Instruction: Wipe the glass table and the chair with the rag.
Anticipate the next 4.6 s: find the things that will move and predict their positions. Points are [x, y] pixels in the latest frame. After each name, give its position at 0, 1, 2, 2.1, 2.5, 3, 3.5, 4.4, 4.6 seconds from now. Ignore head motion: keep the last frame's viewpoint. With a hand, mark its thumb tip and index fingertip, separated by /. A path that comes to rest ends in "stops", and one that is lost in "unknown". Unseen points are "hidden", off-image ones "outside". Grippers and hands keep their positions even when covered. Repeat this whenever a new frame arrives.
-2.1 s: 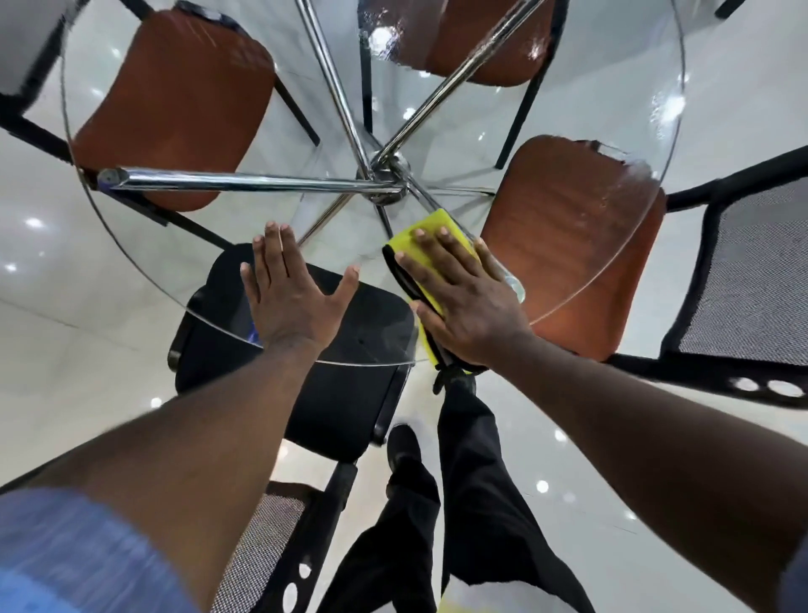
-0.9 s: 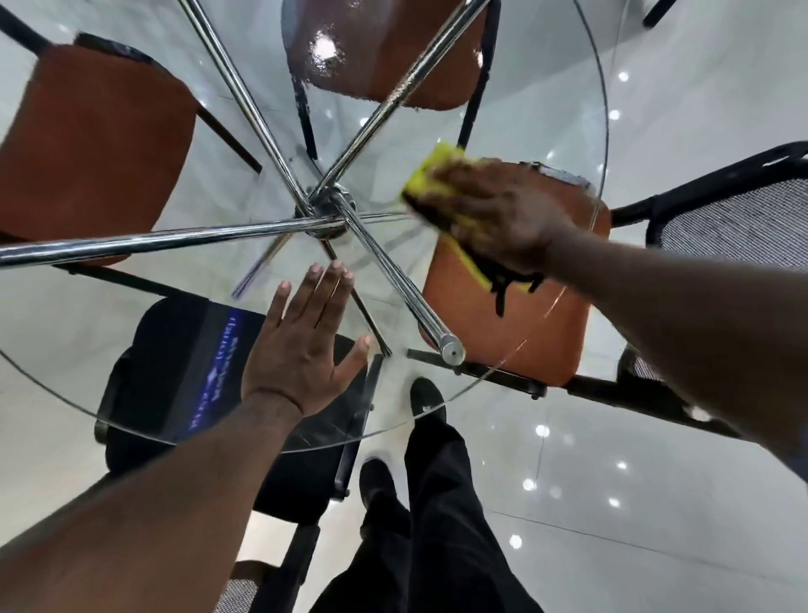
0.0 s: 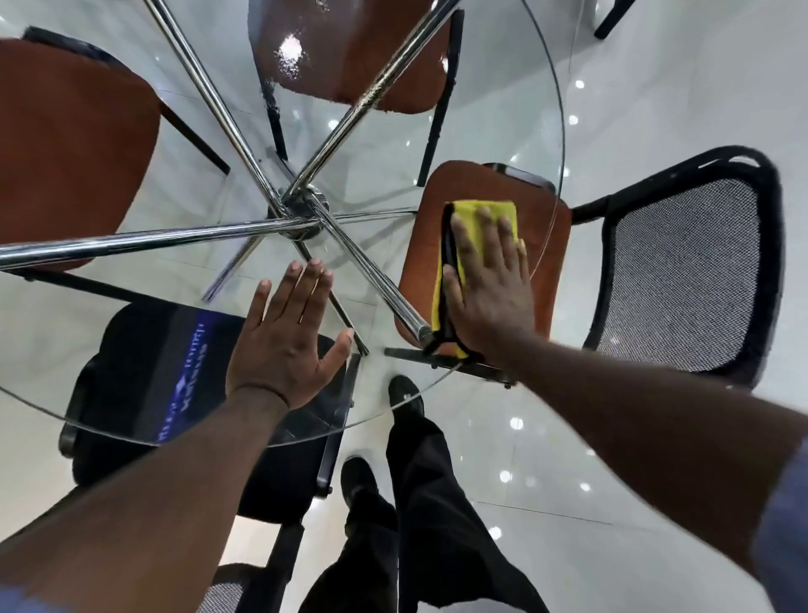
yellow rag with black trim: [477, 268] [506, 280] [485, 315] [473, 324] [537, 222] [499, 305] [344, 412] [492, 303] [457, 321]
right hand: [451, 261]/[460, 210] [511, 261]/[555, 229] [479, 304]/[526, 283] [465, 318]/[513, 299] [541, 205]/[575, 177] [497, 287]/[547, 289] [363, 396]/[400, 410] [484, 291]/[530, 274] [419, 318]/[421, 274]

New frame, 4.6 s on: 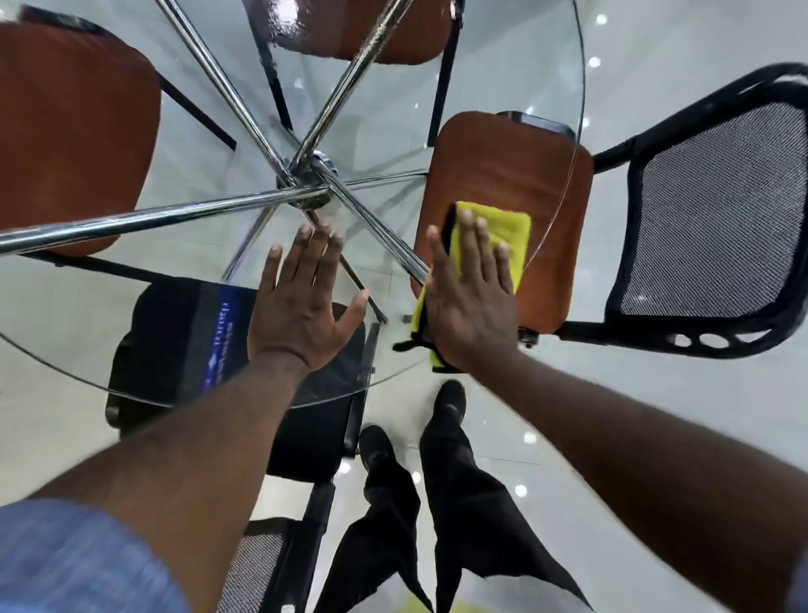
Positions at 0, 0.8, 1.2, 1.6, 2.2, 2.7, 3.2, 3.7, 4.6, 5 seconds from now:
yellow rag with black trim: [473, 276] [534, 158] [425, 192] [550, 148] [541, 321] outside outside outside outside outside
left hand: [355, 290]/[327, 232] [356, 293]/[328, 232] [356, 292]/[328, 232] [356, 294]/[329, 232] [356, 294]/[331, 236] outside/[765, 154] unknown
right hand: [434, 275]/[435, 229] [507, 157]/[510, 98] [403, 203]/[393, 150] [523, 137]/[554, 91] [523, 314]/[549, 251] outside unknown

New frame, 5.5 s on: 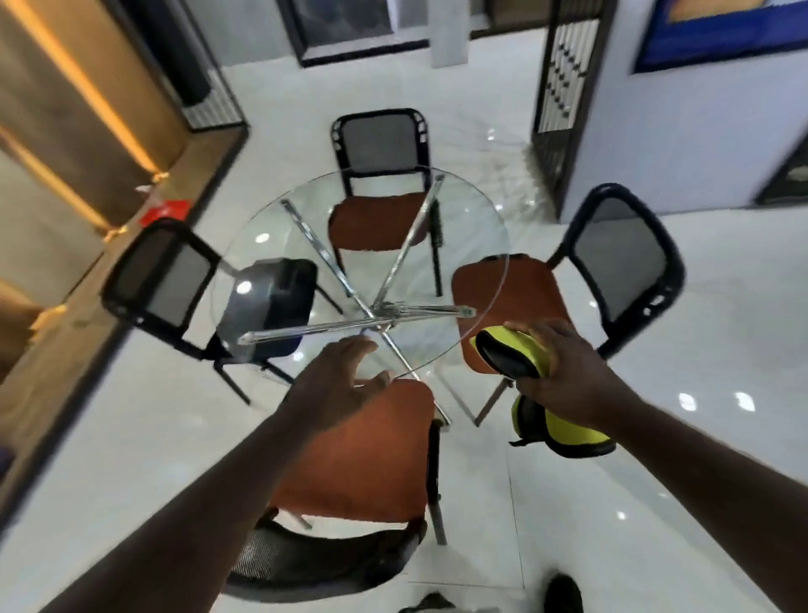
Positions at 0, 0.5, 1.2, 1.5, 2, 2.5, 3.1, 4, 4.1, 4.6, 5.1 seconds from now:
yellow rag with black trim: [540, 389] [478, 339] [389, 327] [414, 331] [389, 348] [378, 350] [387, 311] [380, 292] [367, 281] [352, 268] [363, 279]
left hand: [391, 375]/[377, 344] [376, 398]/[341, 382] [373, 411]/[329, 385] [362, 421]/[331, 386] [334, 423]/[319, 396] [326, 390]/[325, 388] [336, 336]/[311, 328] [340, 335]/[316, 331] stops
right hand: [519, 389]/[506, 325] [464, 345]/[434, 314] [380, 350]/[356, 343] [413, 352]/[386, 347] [386, 367]/[364, 370] [378, 365]/[356, 367] [387, 327]/[366, 319] [371, 309]/[349, 305] [356, 288]/[337, 280] [339, 278]/[321, 271] [349, 286]/[330, 284]

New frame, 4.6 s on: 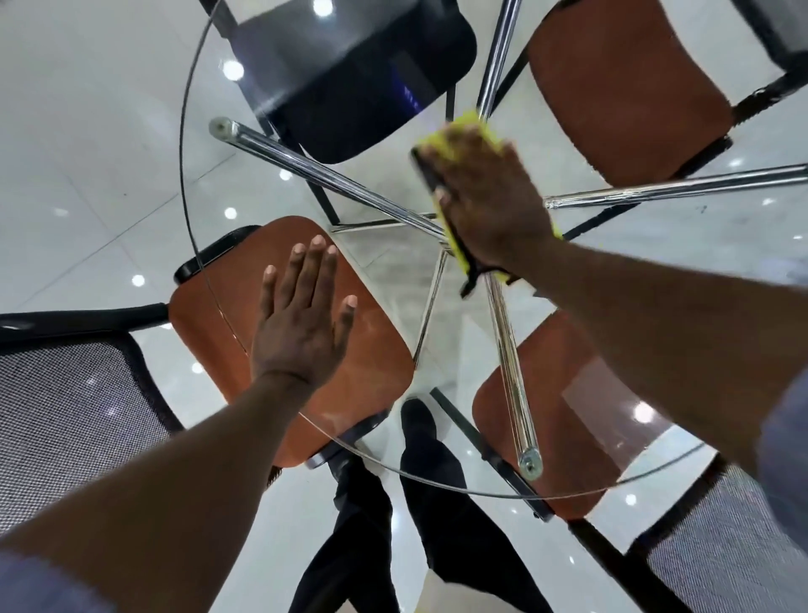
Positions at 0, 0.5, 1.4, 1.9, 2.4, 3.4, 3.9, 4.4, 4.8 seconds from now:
yellow rag with black trim: [480, 196] [472, 239] [519, 375] [550, 396] [538, 424] [463, 442] [561, 426] [597, 431] [670, 430]
left hand: [343, 298]/[322, 250] [344, 300]/[321, 251] [347, 301]/[324, 251] [344, 300]/[321, 250] [346, 301]/[322, 252] [357, 312]/[329, 253] [452, 369]/[463, 308] stops
right hand: [444, 189]/[432, 144] [441, 226]/[419, 187] [488, 357]/[500, 312] [514, 364]/[544, 325] [522, 387]/[567, 361] [424, 443]/[426, 393] [524, 406]/[545, 363] [569, 400]/[609, 368] [653, 397]/[706, 387]

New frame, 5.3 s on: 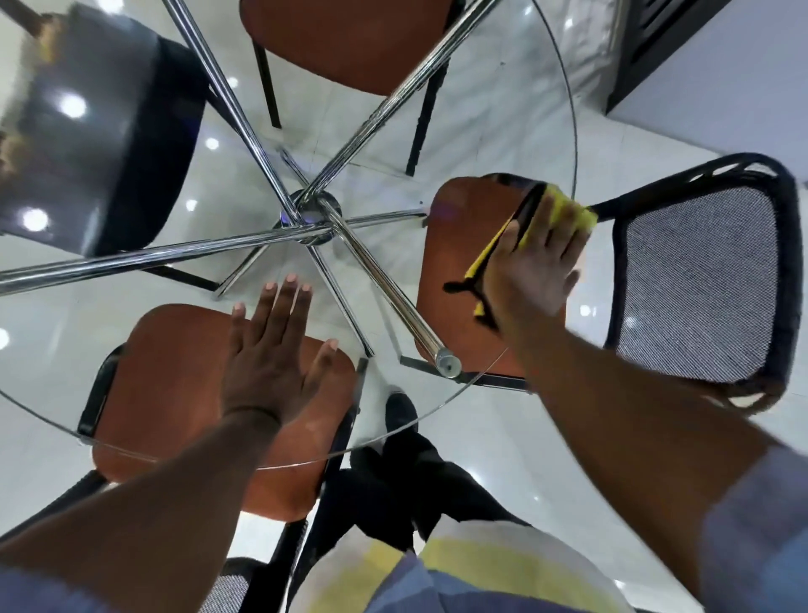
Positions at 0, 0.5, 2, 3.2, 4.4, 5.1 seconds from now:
yellow rag with black trim: [530, 248] [529, 267] [446, 196] [321, 155] [316, 50] [301, 153]
left hand: [325, 343]/[297, 287] [325, 343]/[296, 286] [325, 338]/[294, 285] [319, 262]/[271, 218] stops
right hand: [503, 232]/[539, 200] [522, 244]/[562, 221] [396, 190]/[399, 135] [291, 166]/[252, 135] [284, 56]/[264, 10] [275, 174]/[235, 146]

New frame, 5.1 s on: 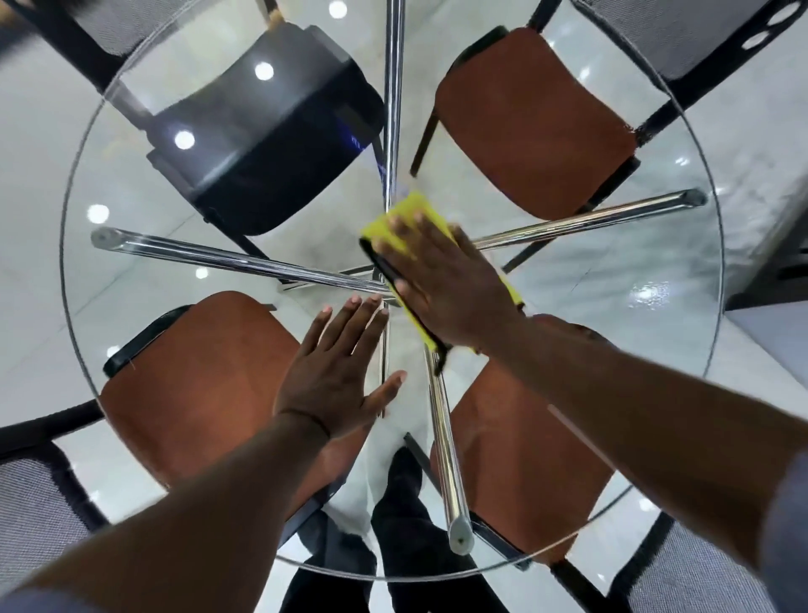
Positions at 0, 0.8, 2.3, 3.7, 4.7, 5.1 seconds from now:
yellow rag with black trim: [434, 268] [492, 176] [569, 383] [699, 371] [694, 370] [712, 351]
left hand: [395, 369]/[374, 307] [394, 367]/[375, 307] [432, 358]/[411, 300] [515, 349]/[519, 291] stops
right hand: [400, 273]/[381, 236] [460, 166]/[458, 122] [566, 367]/[553, 325] [684, 342]/[721, 316] [676, 358]/[714, 336] [696, 336]/[743, 308]

